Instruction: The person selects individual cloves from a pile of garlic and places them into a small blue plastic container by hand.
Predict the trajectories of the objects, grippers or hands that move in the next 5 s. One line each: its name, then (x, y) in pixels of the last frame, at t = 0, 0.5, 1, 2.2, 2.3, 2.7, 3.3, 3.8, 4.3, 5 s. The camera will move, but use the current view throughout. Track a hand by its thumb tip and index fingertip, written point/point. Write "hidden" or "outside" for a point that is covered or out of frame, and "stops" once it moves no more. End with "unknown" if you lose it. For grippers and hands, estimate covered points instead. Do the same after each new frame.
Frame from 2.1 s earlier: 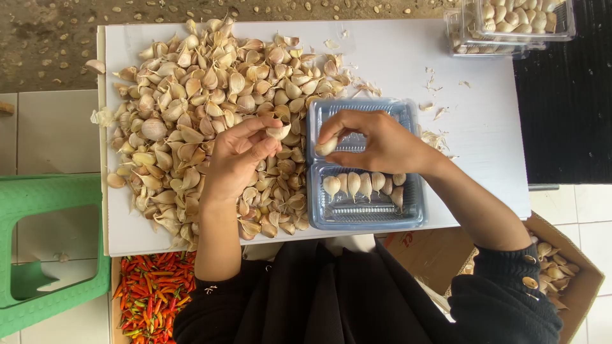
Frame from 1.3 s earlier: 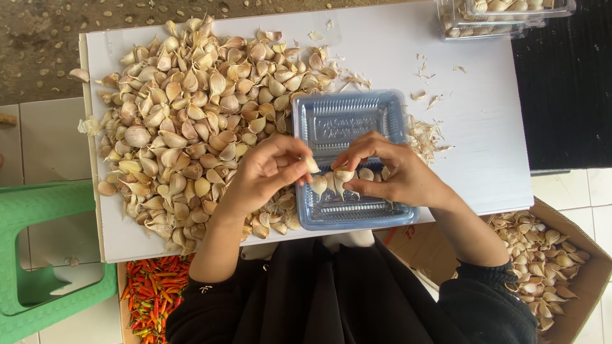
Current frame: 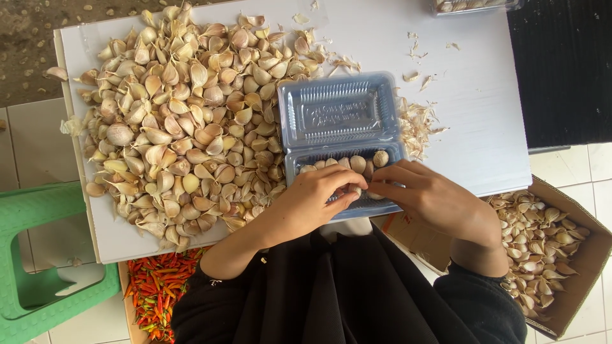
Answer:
left hand: (357, 193)/(364, 184) (364, 191)/(377, 178) (358, 188)/(367, 183) (350, 190)/(352, 170) (349, 189)/(353, 169) (350, 189)/(351, 170) (353, 190)/(353, 175) (353, 189)/(351, 174) (356, 194)/(355, 169) (256, 135)/(260, 120)
right hand: (385, 194)/(371, 194) (392, 185)/(383, 179) (382, 194)/(380, 186) (366, 172)/(362, 154) (361, 180)/(352, 163) (365, 176)/(353, 160) (380, 187)/(371, 166) (378, 187)/(375, 158) (375, 186)/(374, 159) (304, 146)/(298, 133)

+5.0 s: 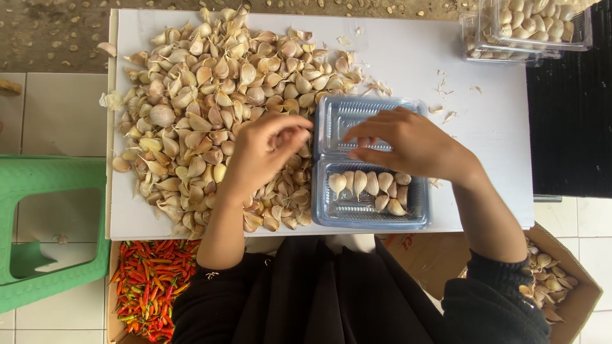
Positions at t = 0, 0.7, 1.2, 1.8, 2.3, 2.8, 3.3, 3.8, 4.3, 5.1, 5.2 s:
cream garlic clove with loose skin: hidden hidden (277, 136) (348, 144) (346, 148) (343, 152) (341, 150) (338, 148) (342, 145) (343, 158) (343, 154)
pinkish garlic clove: hidden (222, 100) (245, 117) (327, 148) hidden hidden hidden hidden hidden hidden (323, 159)
left hand: (305, 138)/(310, 125) (222, 125)/(218, 101) (238, 109)/(243, 102) (344, 157)/(353, 132) (343, 158)/(347, 139) (344, 159)/(346, 143) (340, 160)/(340, 145) (333, 147)/(341, 132) (338, 153)/(340, 132) (342, 161)/(349, 142) (346, 164)/(351, 140)
right hand: (348, 156)/(343, 143) (256, 147)/(245, 141) (278, 148)/(263, 133) (345, 159)/(342, 124) (350, 156)/(347, 137) (349, 159)/(345, 142) (349, 156)/(345, 145) (344, 164)/(343, 149) (355, 153)/(355, 151) (350, 157)/(343, 152) (353, 154)/(347, 153)

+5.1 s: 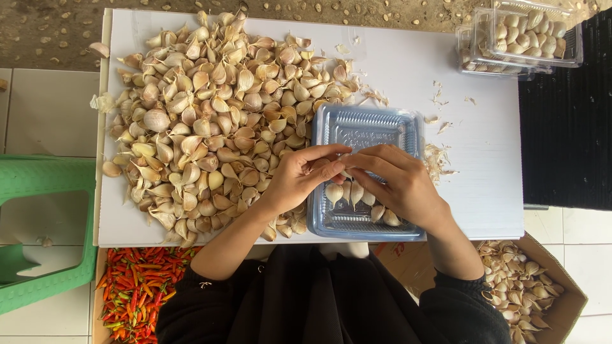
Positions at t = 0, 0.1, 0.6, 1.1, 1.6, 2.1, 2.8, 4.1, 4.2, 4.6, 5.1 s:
cream garlic clove with loose skin: (343, 167) (344, 164) (346, 169) (345, 169) (344, 173) (341, 179) (344, 173) (353, 180) (354, 182) (351, 178) (349, 179)
pinkish garlic clove: hidden (323, 167) (323, 170) (322, 170) (320, 171) hidden hidden (316, 174) stops
left hand: (342, 170)/(350, 151) (346, 174)/(351, 149) (345, 180)/(355, 153) (345, 180)/(351, 154) (340, 175)/(350, 157) (342, 175)/(351, 163) (342, 172)/(352, 160) (346, 184)/(352, 165) (347, 185)/(351, 171) (346, 186)/(352, 168) (346, 184)/(351, 166)
right hand: (351, 167)/(345, 162) (354, 163)/(348, 163) (382, 149)/(378, 147) (363, 164)/(356, 161) (362, 157)/(351, 155) (354, 170)/(348, 167) (427, 151)/(423, 151) (361, 188)/(349, 172) (358, 189)/(349, 173) (361, 191)/(357, 170) (369, 185)/(360, 182)

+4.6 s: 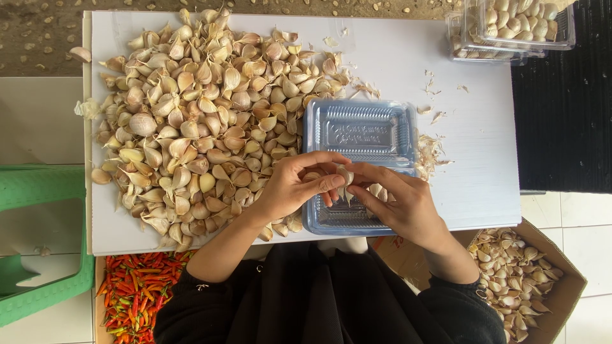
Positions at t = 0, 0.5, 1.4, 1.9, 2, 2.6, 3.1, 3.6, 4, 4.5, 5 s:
cream garlic clove with loose skin: (344, 175) (342, 176) (352, 183) stops
pinkish garlic clove: (311, 177) (309, 177) (312, 178) (317, 185) (316, 185) (313, 186) (313, 186) (314, 187) stops
left hand: (339, 183)/(345, 164) (339, 181)/(344, 162) (343, 183)/(343, 173) (345, 199)/(353, 173) (347, 198)/(354, 173) (346, 196)/(346, 183) stops
right hand: (354, 188)/(349, 167) (363, 181)/(353, 179) (362, 194)/(363, 171) (354, 191)/(353, 176) (355, 193)/(355, 176) (361, 185)/(359, 181) (361, 183)/(356, 181) (364, 184)/(361, 181) (368, 180)/(362, 182) (365, 185)/(364, 184) (368, 179)/(362, 184)

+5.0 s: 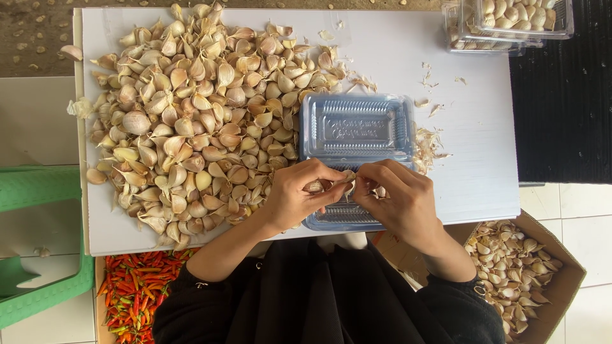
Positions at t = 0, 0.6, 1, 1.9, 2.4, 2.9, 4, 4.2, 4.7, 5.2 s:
cream garlic clove with loose skin: (347, 178) (342, 171) (351, 177) (398, 155) (417, 159) (392, 192) (379, 202) (381, 204) (380, 203) (374, 203)
pinkish garlic clove: (314, 186) hidden hidden (331, 180) (348, 188) (354, 191) (364, 208) (366, 209) (363, 216) (356, 205)
left hand: (345, 191)/(343, 180) (336, 179)/(338, 167) (342, 185)/(345, 175) (324, 193)/(360, 174) (351, 201)/(356, 184) (349, 200)/(365, 186) (360, 204)/(360, 197) (359, 210)/(361, 204) (360, 225)/(366, 211) (355, 212)/(360, 203)
right hand: (365, 174)/(359, 179) (429, 163)/(426, 162) (448, 151)/(452, 140) (417, 157)/(402, 152) (408, 164)/(409, 150) (392, 203)/(392, 190) (381, 212)/(372, 193) (383, 214)/(375, 195) (381, 215)/(374, 194) (375, 209)/(370, 193)

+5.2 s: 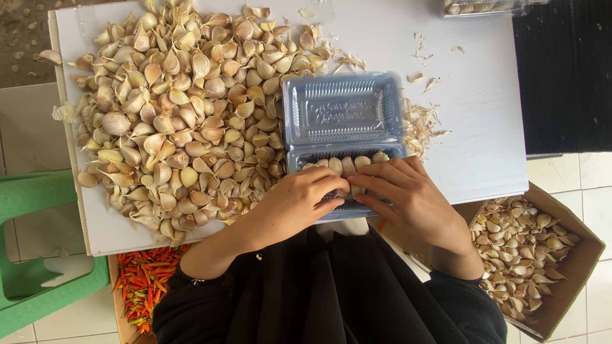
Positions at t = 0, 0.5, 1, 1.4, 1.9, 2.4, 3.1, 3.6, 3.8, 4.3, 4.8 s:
pinkish garlic clove: (341, 193) (349, 193) (353, 190) stops
left hand: (341, 199)/(345, 191) (340, 194)/(345, 191) (344, 193)/(349, 190) (343, 196)/(351, 197) (342, 193)/(349, 194) (336, 180)/(349, 164) (345, 189)/(349, 166) (337, 187)/(347, 170) (337, 186)/(346, 169) (254, 147)/(258, 132) (231, 146)/(230, 135)
right hand: (359, 196)/(353, 180) (357, 192)/(352, 184) (360, 187)/(358, 182) (367, 194)/(360, 200) (381, 182)/(364, 180) (375, 175)/(367, 173) (366, 182)/(362, 172) (357, 181)/(357, 171) (357, 181)/(357, 171) (306, 164)/(300, 154) (246, 128)/(240, 124)

